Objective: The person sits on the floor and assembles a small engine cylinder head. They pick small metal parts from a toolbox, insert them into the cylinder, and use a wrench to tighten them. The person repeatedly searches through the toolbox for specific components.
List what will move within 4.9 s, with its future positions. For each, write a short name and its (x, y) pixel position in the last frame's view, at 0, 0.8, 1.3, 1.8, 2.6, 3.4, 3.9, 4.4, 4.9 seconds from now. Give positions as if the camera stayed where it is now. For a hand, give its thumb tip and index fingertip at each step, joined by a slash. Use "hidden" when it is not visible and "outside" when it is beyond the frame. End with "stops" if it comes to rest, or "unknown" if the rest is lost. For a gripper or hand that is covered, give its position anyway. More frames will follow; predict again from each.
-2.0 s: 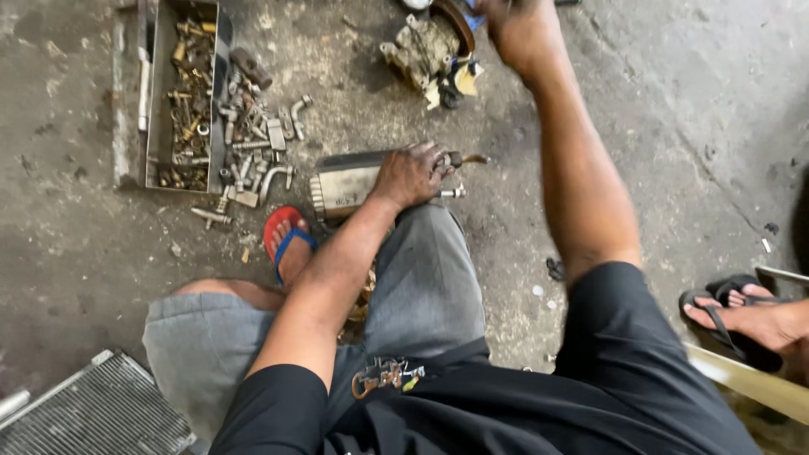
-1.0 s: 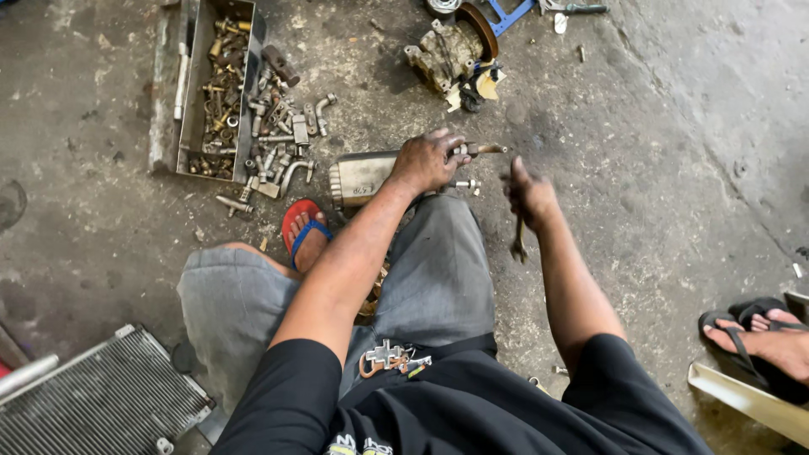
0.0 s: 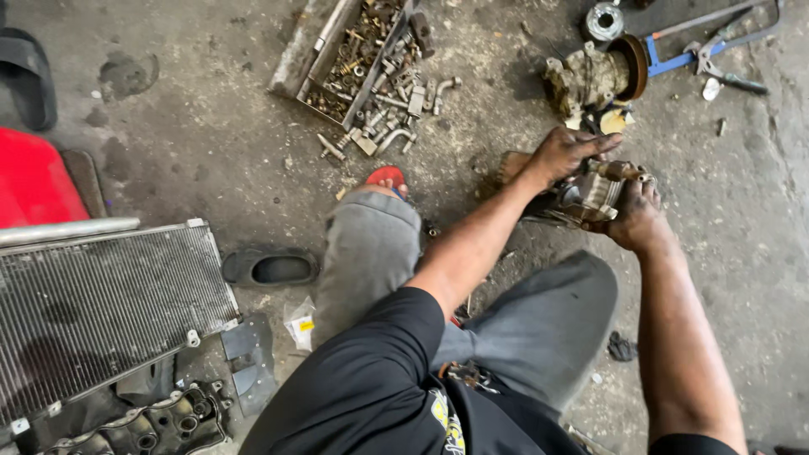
finned metal core with pipes: (575, 193) (516, 119) (536, 115) (536, 128) (529, 122) (532, 126) (529, 123) stops
small metal pipe fitting: hidden hidden hidden hidden hidden (343, 92) (368, 76) (498, 66) (500, 76)
left hand: (605, 143)/(601, 152) (570, 66)/(555, 57) (520, 78)/(509, 72) (502, 58)/(493, 67) (346, 117)/(339, 115) (343, 93)/(346, 78) (364, 76)/(373, 63) (498, 79)/(499, 60) (501, 89)/(503, 72)
right hand: (584, 224)/(636, 167) (530, 116)/(562, 97) (531, 96)/(560, 77) (528, 101)/(559, 87) (533, 98)/(554, 86) (532, 99)/(558, 86) (525, 101)/(550, 83) stops

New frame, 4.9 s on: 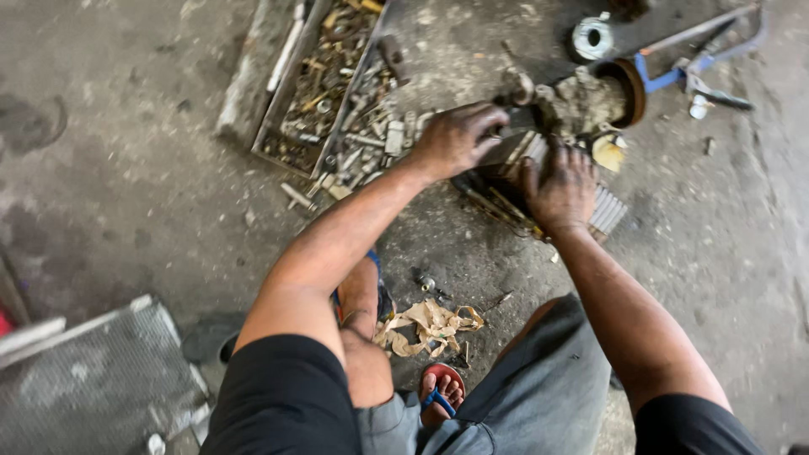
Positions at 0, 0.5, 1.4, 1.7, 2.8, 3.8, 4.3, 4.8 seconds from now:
finned metal core with pipes: (533, 177) (530, 194) (527, 189) stops
open metal toolbox of fittings: (319, 83) (319, 83) (319, 83) (319, 83) (319, 83) (319, 83) (323, 93) (293, 154)
small metal pipe fitting: (501, 129) (458, 99) hidden hidden hidden hidden hidden hidden
left hand: (501, 144)/(505, 125) (456, 109)/(457, 97) (248, 138)/(248, 137) (236, 117)/(223, 112) (388, 138)/(377, 101) (374, 140)/(377, 115) (348, 147)/(346, 140) (299, 217)/(298, 205)

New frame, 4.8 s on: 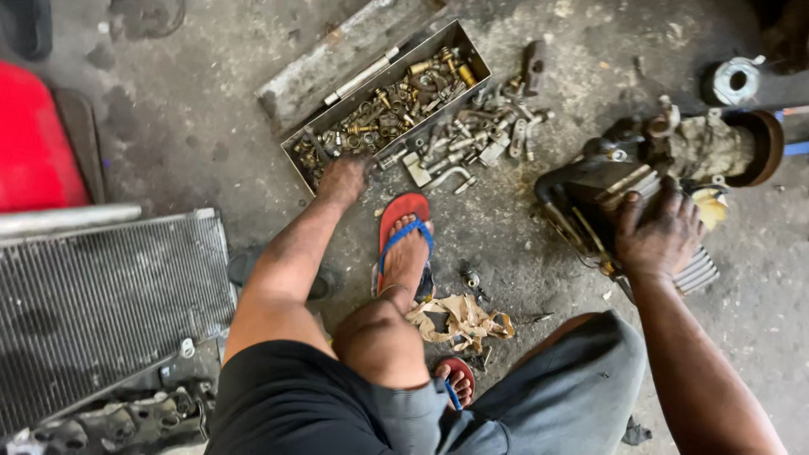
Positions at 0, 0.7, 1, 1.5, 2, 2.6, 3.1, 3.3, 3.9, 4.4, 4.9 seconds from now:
open metal toolbox of fittings: (386, 111) (396, 127) stops
left hand: (367, 174)/(369, 162) (428, 119)/(438, 101) (384, 146)/(385, 148) (359, 160)/(357, 152) (403, 116)/(411, 110) (395, 134)/(399, 125) (384, 135)/(385, 128) (395, 127)/(399, 118) (425, 106)/(435, 92) (410, 133)/(408, 134) (392, 119)/(396, 117)

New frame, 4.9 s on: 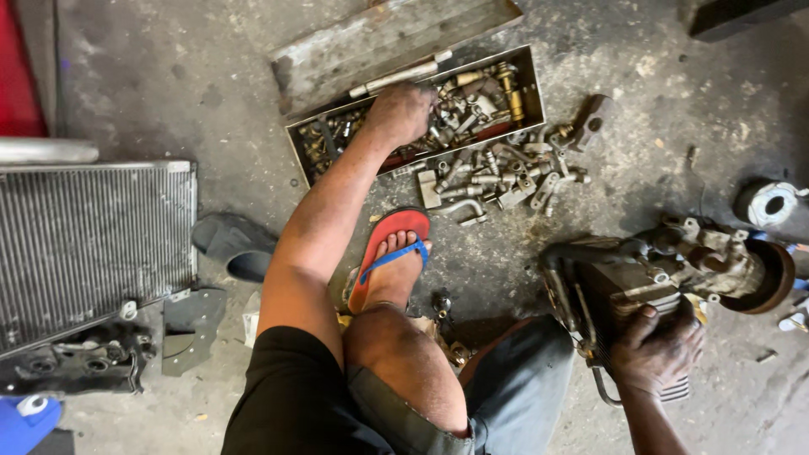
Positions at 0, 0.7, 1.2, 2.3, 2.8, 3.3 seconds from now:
finned metal core with pipes: (617, 312) (624, 311) (623, 311) (621, 322) (644, 414) (670, 454)
left hand: (419, 112)/(424, 110) (415, 129)/(421, 126) (362, 125)/(373, 125) (457, 176)/(442, 135) (350, 233)/(344, 192) (300, 186)/(285, 117)
right hand: (648, 306)/(687, 303) (655, 307)/(691, 301) (657, 306)/(691, 301) (654, 304)/(693, 302) (649, 343)/(696, 339) (675, 359)/(721, 356)

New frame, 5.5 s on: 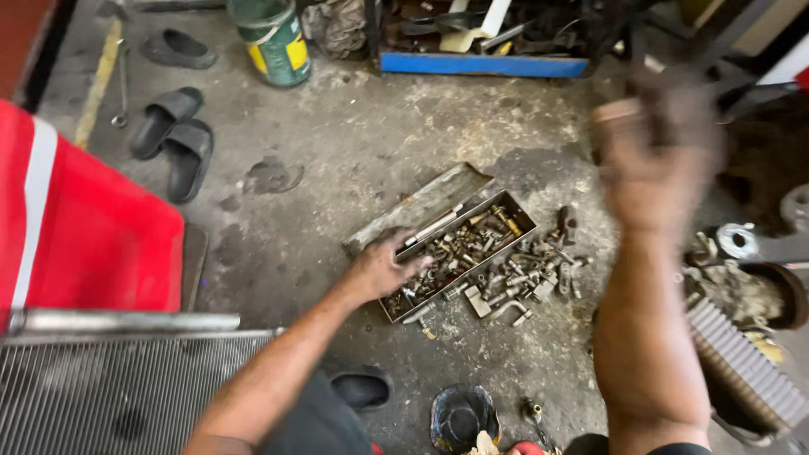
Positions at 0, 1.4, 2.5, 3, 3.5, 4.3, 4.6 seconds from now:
left hand: (428, 262)/(410, 226) (604, 393)/(570, 259) (609, 363)/(573, 227) outside/(469, 249) (419, 397)/(378, 211) (430, 251)/(417, 241) (432, 255)/(419, 242)
right hand: (620, 131)/(621, 114) (470, 322)/(461, 309) (481, 281)/(467, 259) (537, 166)/(521, 122) (610, 105)/(606, 24) (466, 250)/(458, 218) (463, 251)/(454, 229)

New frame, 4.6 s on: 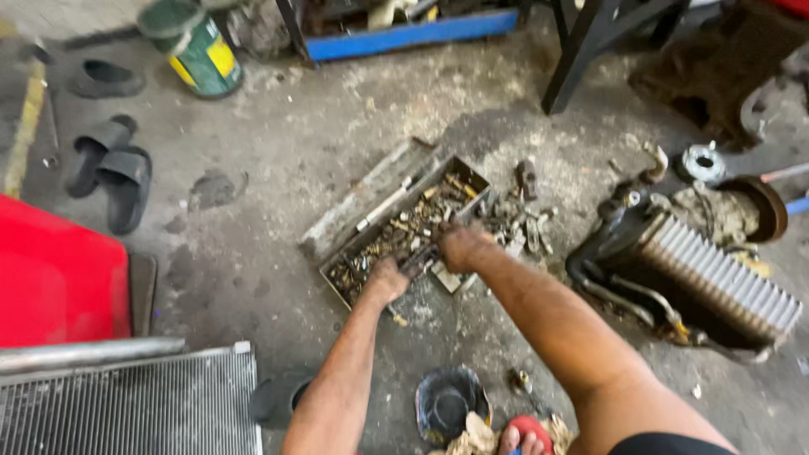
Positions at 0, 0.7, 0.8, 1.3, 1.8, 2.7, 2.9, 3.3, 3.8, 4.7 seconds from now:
open metal toolbox of fittings: (404, 233) (404, 233) (404, 233) (404, 233) (404, 233) (404, 233) (404, 233) (394, 228) (377, 183) (405, 170)
left hand: (420, 265)/(407, 256) (422, 247)/(408, 236) (423, 247)/(408, 237) (420, 247)/(405, 237) (422, 247)/(405, 237) (423, 247)/(405, 238) (422, 247)/(406, 238) (416, 260)/(407, 256) (325, 244)/(311, 254) (344, 264)/(334, 281)
right hand: (448, 255)/(436, 236) (448, 250)/(428, 221) (446, 250)/(428, 221) (449, 247)/(427, 219) (453, 249)/(441, 229) (458, 248)/(437, 227) (454, 246)/(436, 227) (442, 251)/(432, 224) (430, 237)/(425, 218) (405, 257)/(396, 255)

